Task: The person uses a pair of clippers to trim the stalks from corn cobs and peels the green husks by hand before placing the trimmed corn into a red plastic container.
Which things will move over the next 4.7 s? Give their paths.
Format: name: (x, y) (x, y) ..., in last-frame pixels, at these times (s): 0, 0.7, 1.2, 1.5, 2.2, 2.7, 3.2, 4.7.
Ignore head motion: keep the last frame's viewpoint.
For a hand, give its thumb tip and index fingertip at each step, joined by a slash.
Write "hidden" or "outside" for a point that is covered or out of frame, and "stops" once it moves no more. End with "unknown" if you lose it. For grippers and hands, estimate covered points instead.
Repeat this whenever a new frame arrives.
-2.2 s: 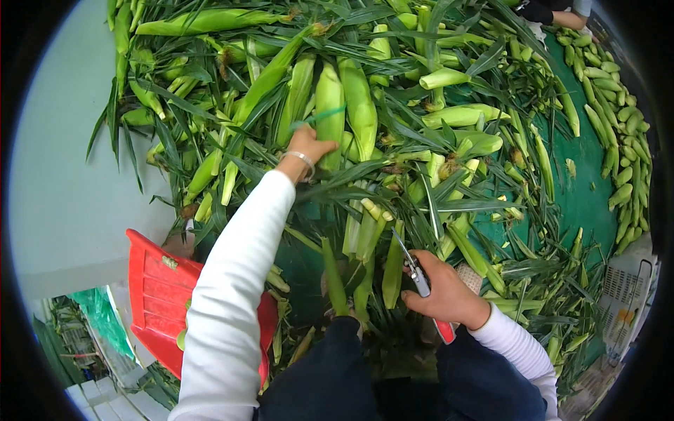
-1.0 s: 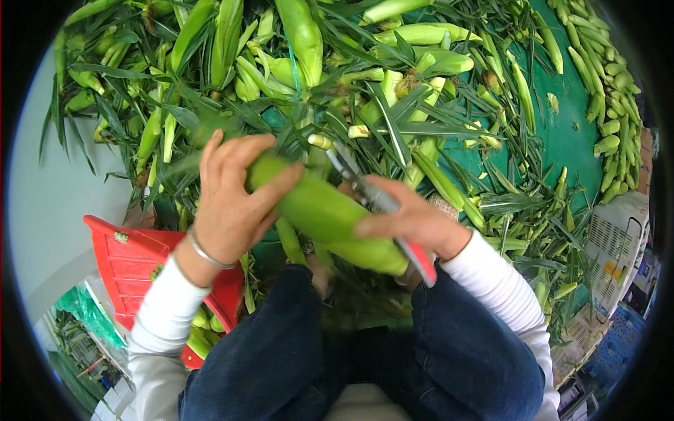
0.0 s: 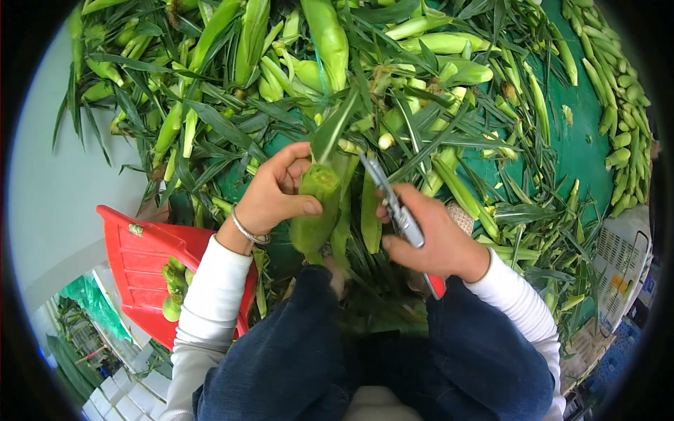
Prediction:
red-handled clippers: (405, 223) (400, 172) (496, 155) (497, 168) (497, 206) (576, 292) (406, 368) (433, 356)
green corn cob: (315, 210) (155, 258) (149, 318) (198, 334) hidden hidden hidden hidden
green corn cob: hidden hidden hidden (466, 133) (452, 172) (475, 313) (259, 309) (371, 315)
left hand: (322, 211)/(324, 149) (77, 223)/(113, 237) (130, 274)/(142, 285) (174, 221)/(168, 214) (477, 137)/(465, 143) (402, 253)/(443, 196) (198, 308)/(200, 280) (302, 264)/(347, 254)
right hand: (389, 242)/(385, 202) (403, 188)/(415, 155) (501, 182)/(510, 158) (536, 327)/(544, 319) (478, 216)/(504, 190) (545, 344)/(546, 277) (385, 381)/(400, 347) (419, 364)/(418, 338)

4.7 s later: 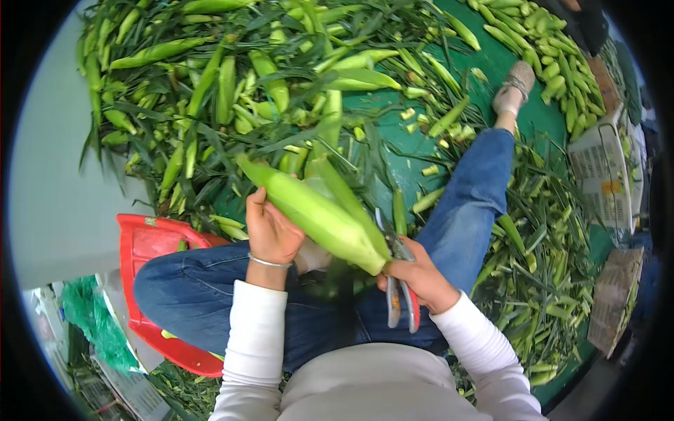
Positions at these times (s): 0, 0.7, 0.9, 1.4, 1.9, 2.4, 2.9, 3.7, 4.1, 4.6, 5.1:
red-handled clippers: (397, 263) (398, 257) (408, 278) (445, 216) (329, 157) (386, 121) (411, 225) (399, 229) (369, 261) (359, 261) (339, 242)
green corn cob: (316, 216) (360, 220) (354, 244) (250, 198) hidden hidden hidden hidden hidden hidden hidden
green corn cob: (330, 121) (330, 121) (330, 121) (330, 121) (330, 121) (330, 121) (325, 134) (334, 179) (251, 187) (245, 197) (277, 204)
left hand: (262, 186)/(290, 176) (361, 242)/(346, 209) (357, 241)/(353, 205) (190, 145)/(232, 148) (118, 297)/(118, 297) (202, 171)/(209, 158) (331, 160)/(312, 147) (301, 178)/(310, 167) (200, 181)/(216, 171) (218, 197)/(224, 167) (232, 170)/(262, 166)
right hand: (385, 272)/(375, 249) (395, 268)/(390, 234) (396, 291)/(395, 248) (419, 224)/(429, 201) (319, 152)/(336, 145) (373, 118)/(389, 111) (396, 231)/(399, 214) (371, 257)/(378, 209) (362, 287)/(349, 248) (342, 254)/(335, 244) (335, 262)/(335, 224)

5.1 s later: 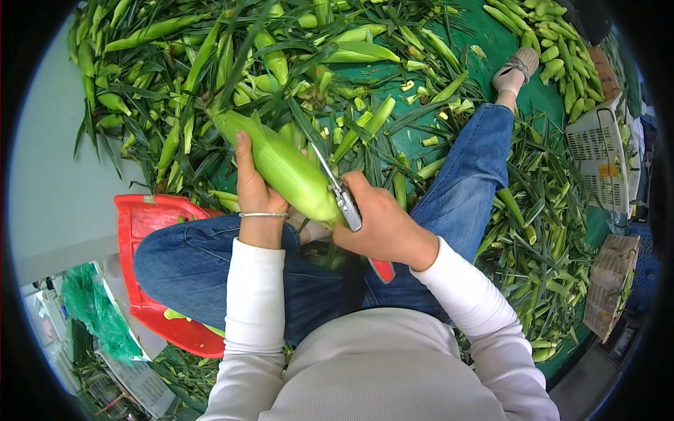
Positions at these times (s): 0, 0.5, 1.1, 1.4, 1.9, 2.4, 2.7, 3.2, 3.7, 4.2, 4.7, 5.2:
red-handled clippers: (347, 205) (414, 210) (388, 180) (386, 176) (397, 206) (393, 204) (423, 213) (306, 168) (323, 145) (331, 113) (385, 174) (387, 153)
green corn cob: (282, 168) (279, 134) (304, 142) (310, 148) (293, 162) (346, 179) (322, 179) (126, 272) hidden hidden hidden hidden
green corn cob: hidden hidden hidden hidden hidden hidden hidden (288, 131) (300, 121) (307, 79) (246, 115) hidden
left hand: (236, 136)/(266, 133) (220, 136)/(240, 123) (245, 134)/(279, 135) (260, 141)/(288, 144) (258, 140)/(284, 128) (353, 190)/(338, 176) (291, 167)/(290, 147) (105, 312)/(101, 308) (143, 238)/(141, 230) (312, 141)/(313, 126) (261, 156)/(266, 143) (243, 159)/(244, 142)
right hand: (342, 226)/(342, 187) (398, 224)/(397, 203) (375, 195)/(385, 153) (373, 192)/(382, 156) (384, 222)/(387, 185) (392, 219)/(386, 189) (412, 225)/(408, 199) (304, 178)/(312, 160) (305, 148)/(320, 133) (310, 118)/(329, 104) (368, 175)/(383, 170) (366, 156)/(374, 153)

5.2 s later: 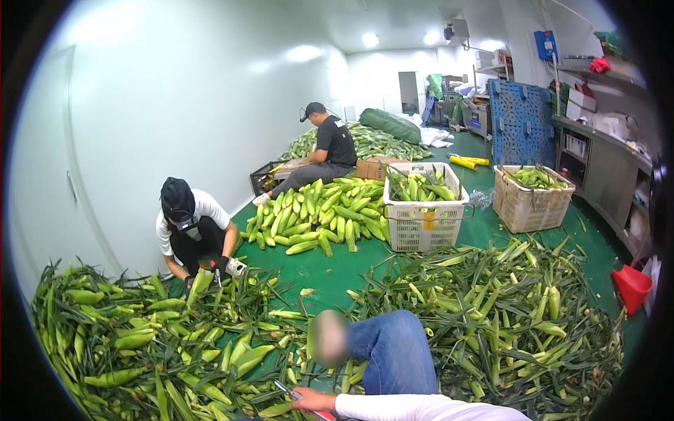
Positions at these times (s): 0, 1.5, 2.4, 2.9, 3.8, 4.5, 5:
red-handled clippers: (297, 398) (252, 406) (253, 416) (283, 402) (247, 410) outside (283, 409)
green corn cob: hidden (215, 411) (214, 416) outside outside outside outside
left hand: outside outside/(191, 415) (206, 417)/(214, 415) outside (229, 420)/outside outside outside
right hand: (288, 408)/(292, 403) (255, 417)/(247, 409) outside/(250, 417) (285, 409)/(277, 400) (251, 414)/(236, 407) outside (285, 411)/(271, 408)

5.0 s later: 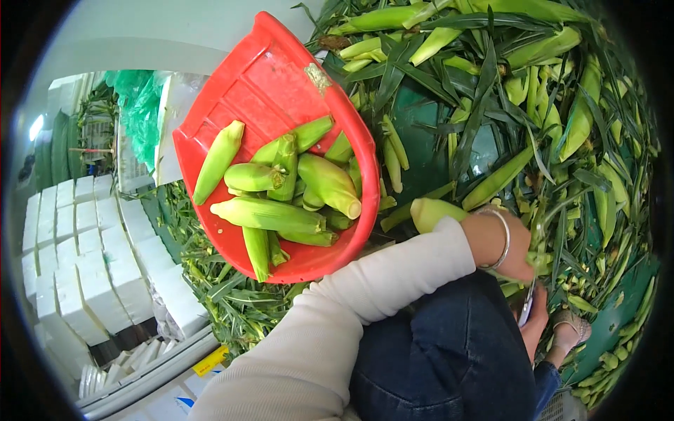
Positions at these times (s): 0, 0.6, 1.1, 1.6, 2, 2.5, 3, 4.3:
red-handled clippers: (527, 307) (550, 306) (532, 306) (522, 337) (556, 294) (539, 249) (542, 297) (558, 220)
green corn cob: (448, 218) (556, 243) (513, 262) (494, 265) (471, 255) (563, 238) (582, 277) (161, 155)
left hand: (528, 274)/(501, 255) (574, 240)/(562, 241) (527, 275)/(513, 262) (502, 276)/(498, 270) (475, 254)/(479, 245) (582, 191)/(572, 208) (584, 246)/(567, 266) (144, 172)/(158, 175)
right hand: (522, 306)/(538, 281) (526, 309)/(552, 283) (519, 314)/(534, 292) (508, 356)/(531, 313) (542, 293)/(559, 271) (503, 271)/(549, 233) (521, 290)/(563, 266) (552, 206)/(565, 203)

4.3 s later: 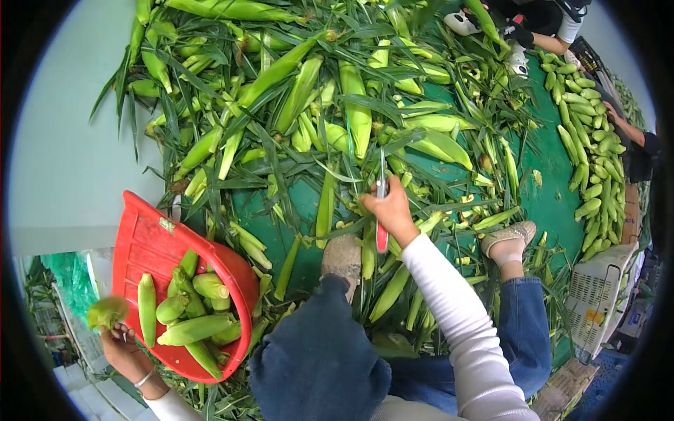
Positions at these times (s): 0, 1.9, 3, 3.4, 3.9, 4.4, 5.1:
red-handled clippers: (381, 202) (387, 230) (379, 240) (384, 268) (354, 254) (351, 150) (406, 236)
large green corn cob: (356, 105) (301, 187) (338, 210) (337, 227) (328, 242) (179, 309) (219, 297)
leafy green corn cob: (337, 137) (337, 137) (337, 137) (337, 137) (337, 137) (337, 137) (343, 164)
left hand: (102, 328)/(111, 328) (287, 186)/(286, 181) (347, 225)/(335, 207) (338, 242)/(345, 220) (328, 206)/(336, 207) (164, 289)/(167, 271) (352, 209)/(345, 192)
right hand: (365, 199)/(379, 186) (364, 225)/(375, 216) (374, 247)/(371, 223) (378, 276)/(374, 237) (349, 262)/(358, 228) (351, 159)/(358, 147) (394, 250)/(399, 215)

